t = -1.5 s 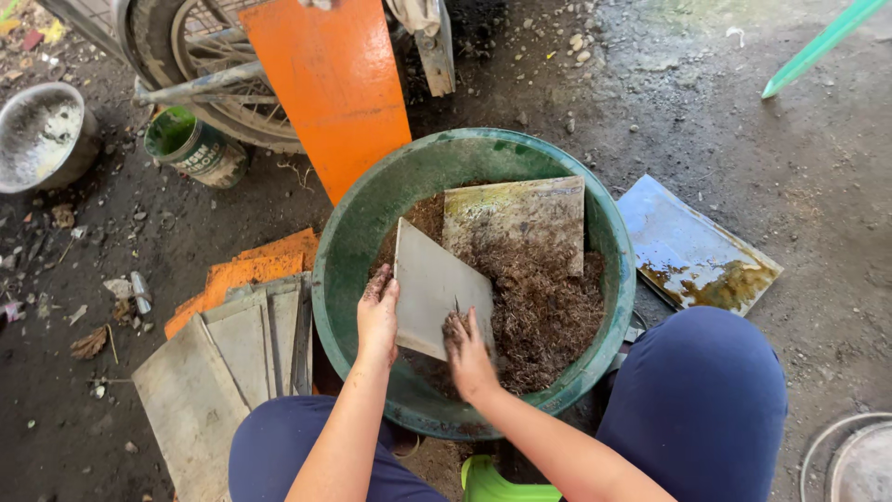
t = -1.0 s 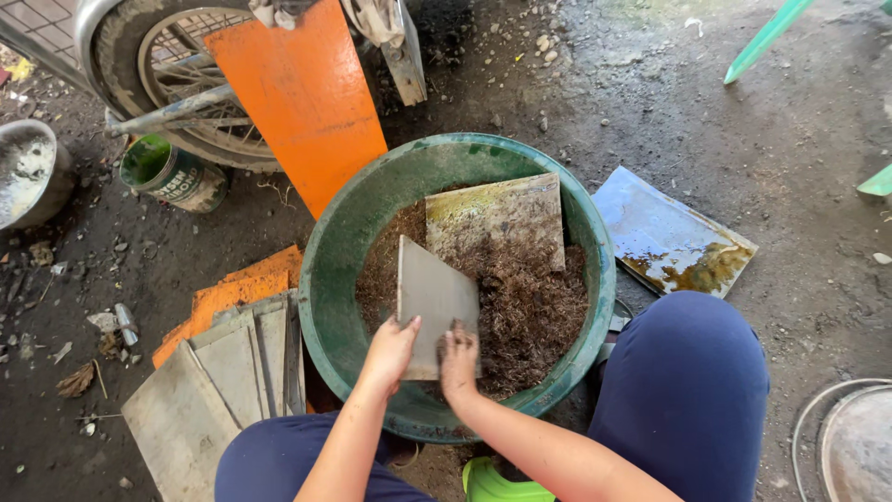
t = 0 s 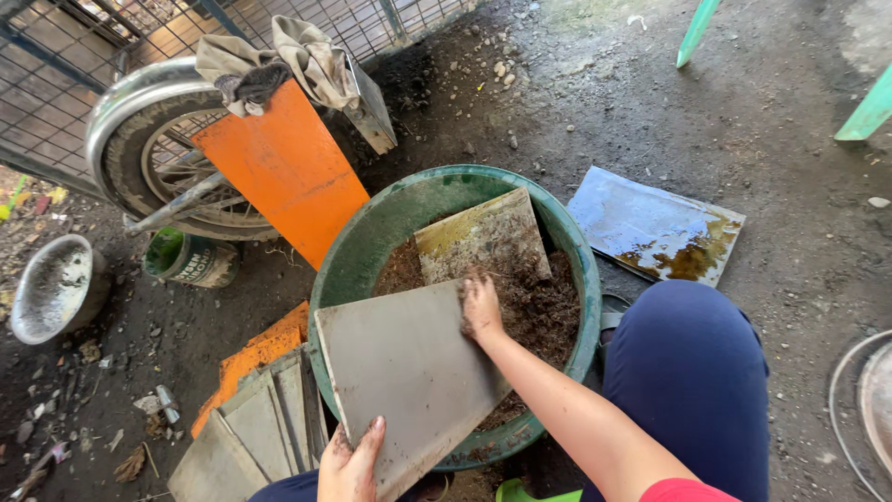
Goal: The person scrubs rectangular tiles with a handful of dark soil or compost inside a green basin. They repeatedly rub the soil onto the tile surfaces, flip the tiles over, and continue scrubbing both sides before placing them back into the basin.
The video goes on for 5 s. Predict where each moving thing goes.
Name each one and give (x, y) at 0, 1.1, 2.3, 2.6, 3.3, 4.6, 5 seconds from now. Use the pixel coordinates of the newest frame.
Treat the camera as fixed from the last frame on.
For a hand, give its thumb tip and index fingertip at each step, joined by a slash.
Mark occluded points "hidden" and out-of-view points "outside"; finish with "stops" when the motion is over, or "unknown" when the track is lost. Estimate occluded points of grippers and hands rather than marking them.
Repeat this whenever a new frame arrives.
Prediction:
clean gray rectangular tile: (411, 376) (380, 345) (173, 463) (245, 488) (240, 494) stops
yellow-stained rectangular tile: (482, 245) (482, 245) (482, 245) (482, 245) (488, 253) (469, 241) (432, 272)
left hand: (377, 422)/(375, 403) (377, 391)/(368, 381) outside outside (368, 363)/(351, 331) (355, 297)/(346, 289) (338, 295)/(340, 305)
right hand: (460, 276)/(474, 271) (490, 288)/(489, 286) (508, 324)/(499, 326) (512, 323)/(504, 322) (533, 201)/(523, 201) (514, 208)/(517, 200) (519, 238)/(515, 243)

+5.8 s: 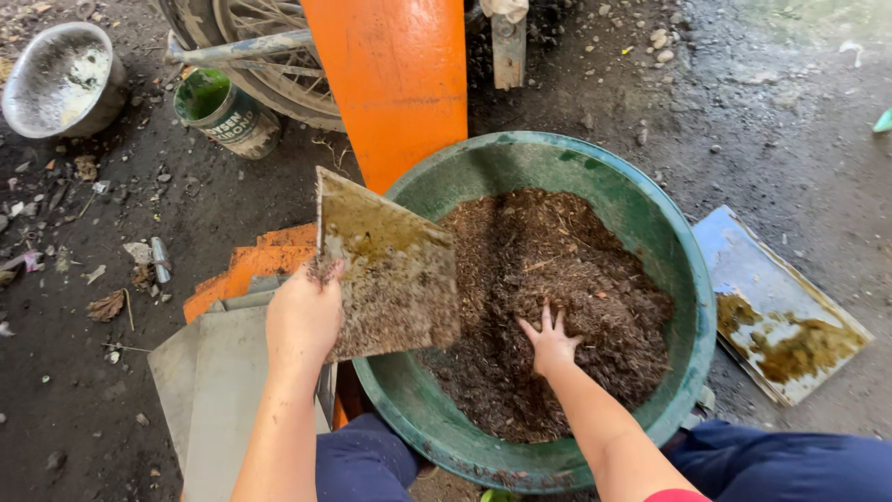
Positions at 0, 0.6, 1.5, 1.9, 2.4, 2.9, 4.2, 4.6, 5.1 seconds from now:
yellow-stained rectangular tile: (386, 272) (416, 282) (485, 334) (481, 338) (498, 375) (502, 360) (486, 329) (490, 324) (505, 323)
handful of dark soil: hidden (568, 371) (505, 333) (494, 336) (533, 298) (531, 298) (505, 354) (483, 330) (518, 286)
left hand: (338, 265)/(329, 268) (374, 272)/(369, 270) (441, 330)/(425, 306) (449, 339)/(429, 312) (491, 407)/(466, 351) (491, 384)/(467, 332) (426, 319)/(455, 323) (434, 319)/(453, 320) (510, 379)/(503, 323)
right hand: (538, 370)/(520, 316) (556, 395)/(540, 358) (492, 347)/(504, 328) (482, 338)/(496, 328) (519, 305)/(524, 292) (517, 307)/(525, 290) (494, 360)/(497, 337) (474, 332)/(488, 302) (499, 298)/(506, 279)

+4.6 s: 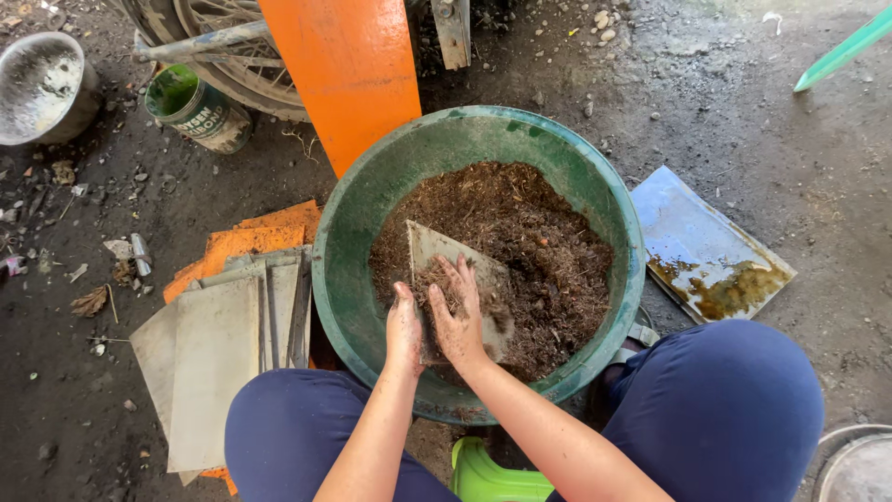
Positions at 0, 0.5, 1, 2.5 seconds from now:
yellow-stained rectangular tile: (454, 290) (463, 287) (489, 280) (485, 280)
handful of dark soil: (443, 290) (473, 248) (468, 240) (471, 200)
left hand: (396, 282)/(419, 288) (468, 331)/(461, 283) (501, 335)/(491, 310) (485, 333)/(475, 289)
right hand: (434, 292)/(447, 265) (456, 259)/(463, 243) (462, 249)/(460, 243) (469, 191)/(471, 175)

